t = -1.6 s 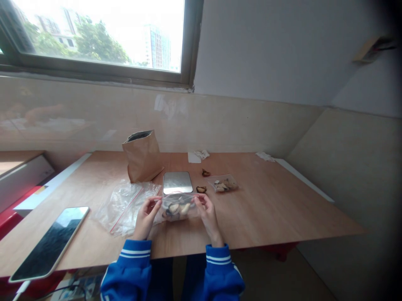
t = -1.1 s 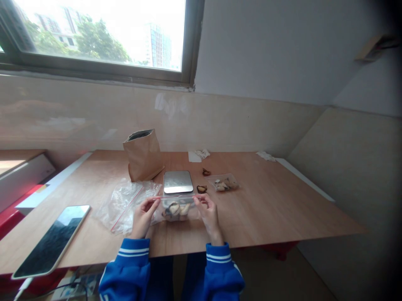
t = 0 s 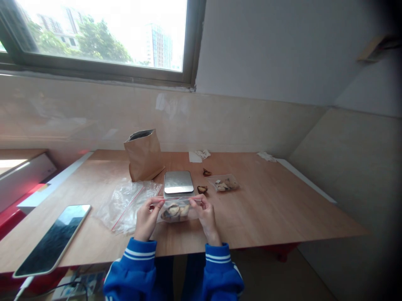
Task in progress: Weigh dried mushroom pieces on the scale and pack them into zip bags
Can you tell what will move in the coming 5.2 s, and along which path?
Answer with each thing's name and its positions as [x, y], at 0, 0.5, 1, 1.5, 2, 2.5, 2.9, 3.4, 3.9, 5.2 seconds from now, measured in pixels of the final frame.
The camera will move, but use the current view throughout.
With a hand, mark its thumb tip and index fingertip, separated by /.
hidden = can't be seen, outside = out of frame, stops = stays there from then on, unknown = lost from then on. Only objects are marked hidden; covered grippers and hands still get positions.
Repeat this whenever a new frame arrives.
clear zip bag filled with mushroom pieces: [177, 210] [177, 213] [177, 212] [177, 212] [177, 212] [178, 213] [178, 212] [177, 212] [177, 211] [189, 212]
left hand: [164, 201]/[164, 201] [168, 205]/[169, 202] [169, 205]/[169, 202] [171, 206]/[172, 204] [171, 206]/[171, 205] [174, 207]/[174, 207] [173, 207]/[175, 206] [175, 205]/[174, 204] [175, 205]/[175, 204] [164, 198]/[176, 203]
right hand: [192, 200]/[191, 202] [187, 203]/[186, 202] [189, 203]/[189, 204] [185, 207]/[183, 203] [184, 204]/[183, 205] [184, 205]/[183, 203] [182, 207]/[179, 205] [181, 204]/[181, 205] [178, 203]/[179, 204] [214, 192]/[201, 197]

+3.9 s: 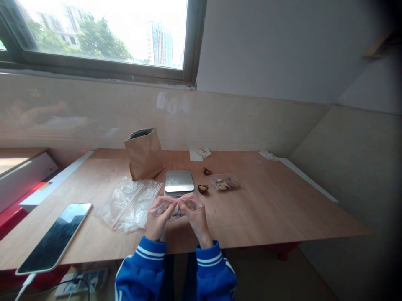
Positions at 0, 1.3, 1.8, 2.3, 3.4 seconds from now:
clear zip bag filled with mushroom pieces: [177, 210] [189, 210] [234, 196] [240, 194] [240, 194]
left hand: [175, 204]/[175, 202] [165, 197]/[177, 202] [147, 197]/[157, 196] [133, 177]/[111, 167] [142, 178]/[140, 179]
right hand: [179, 202]/[179, 202] [215, 191]/[201, 196] [241, 178]/[245, 177] [212, 187]/[210, 178] [205, 173]/[203, 168]

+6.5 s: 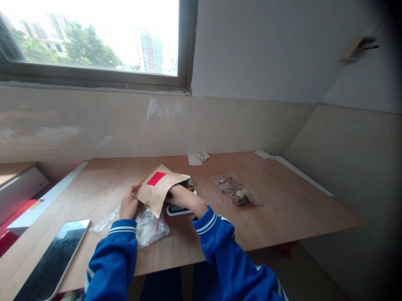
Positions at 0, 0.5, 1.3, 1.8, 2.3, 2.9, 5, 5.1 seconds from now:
brown paper pouch with red label: [159, 187] [159, 184] [149, 169] [151, 170] [152, 171] [152, 171] [162, 188] [161, 188]
right hand: [161, 198]/[154, 186] [177, 190]/[170, 190] [182, 193]/[174, 192] [181, 195]/[174, 189] [182, 191]/[176, 187] [179, 181]/[174, 180] unknown

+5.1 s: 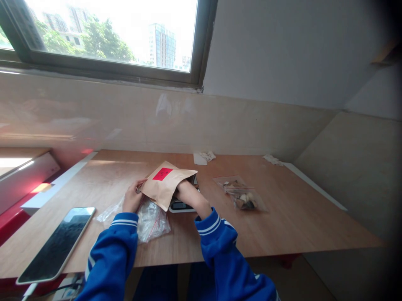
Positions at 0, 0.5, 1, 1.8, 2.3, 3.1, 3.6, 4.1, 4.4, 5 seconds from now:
brown paper pouch with red label: [165, 184] [164, 179] [145, 160] [151, 161] [150, 161] stops
dark-capped dried mushroom piece: hidden [182, 185] [195, 186] [187, 188] [193, 187] [193, 191] [187, 190] stops
right hand: [172, 190]/[163, 177] [189, 182]/[184, 177] [203, 182]/[196, 183] [187, 186]/[186, 185] [215, 183]/[214, 183] [194, 195]/[190, 183] [193, 191]/[189, 184] [208, 190]/[201, 186] stops

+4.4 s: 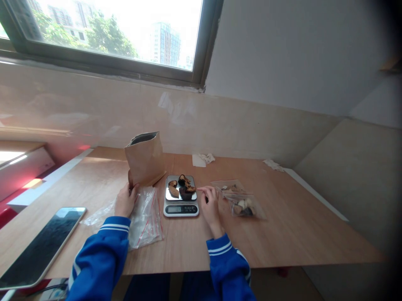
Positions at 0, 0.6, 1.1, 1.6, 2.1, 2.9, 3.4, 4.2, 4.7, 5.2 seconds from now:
small brown dried mushroom piece: [190, 188] [194, 189] [197, 192] [206, 190] stops
dark dried mushroom piece: [207, 200] [207, 200] [207, 200] [207, 200] [207, 200] [203, 203] [200, 189] [189, 191] stops
left hand: [138, 185]/[137, 185] [138, 185]/[136, 184] [138, 185]/[136, 185] [138, 185]/[136, 185] [138, 185]/[136, 185] [136, 185]/[135, 185] [137, 185]/[135, 185] [138, 186]/[135, 184] [117, 187]/[114, 182] [136, 217]/[135, 208]
right hand: [205, 194]/[198, 190] [204, 196]/[198, 190] [197, 194]/[194, 189] [207, 194]/[204, 190] [206, 200]/[200, 193] [204, 205]/[200, 193] [199, 191]/[202, 184] [200, 195]/[195, 188] [203, 196]/[196, 194] [205, 198]/[197, 195]

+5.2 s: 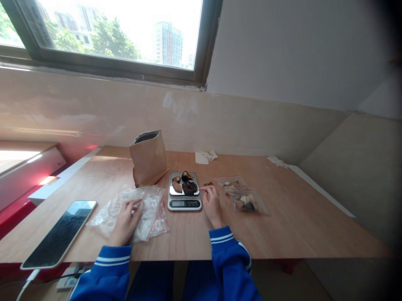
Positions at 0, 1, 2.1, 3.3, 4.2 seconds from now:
dark-capped dried mushroom piece: [188, 191] [188, 191] [188, 191] [194, 184] [155, 196]
clear zip bag with red seal: [143, 211] [153, 193] [162, 188] [157, 190] [156, 192]
left hand: [142, 210]/[141, 202] [157, 207]/[162, 199] [150, 189]/[147, 191] [146, 190]/[145, 190] [145, 191]/[143, 192]
right hand: [207, 193]/[199, 191] [160, 214]/[156, 208] [203, 199]/[199, 191] [193, 188]/[193, 181] [179, 182]/[174, 174]

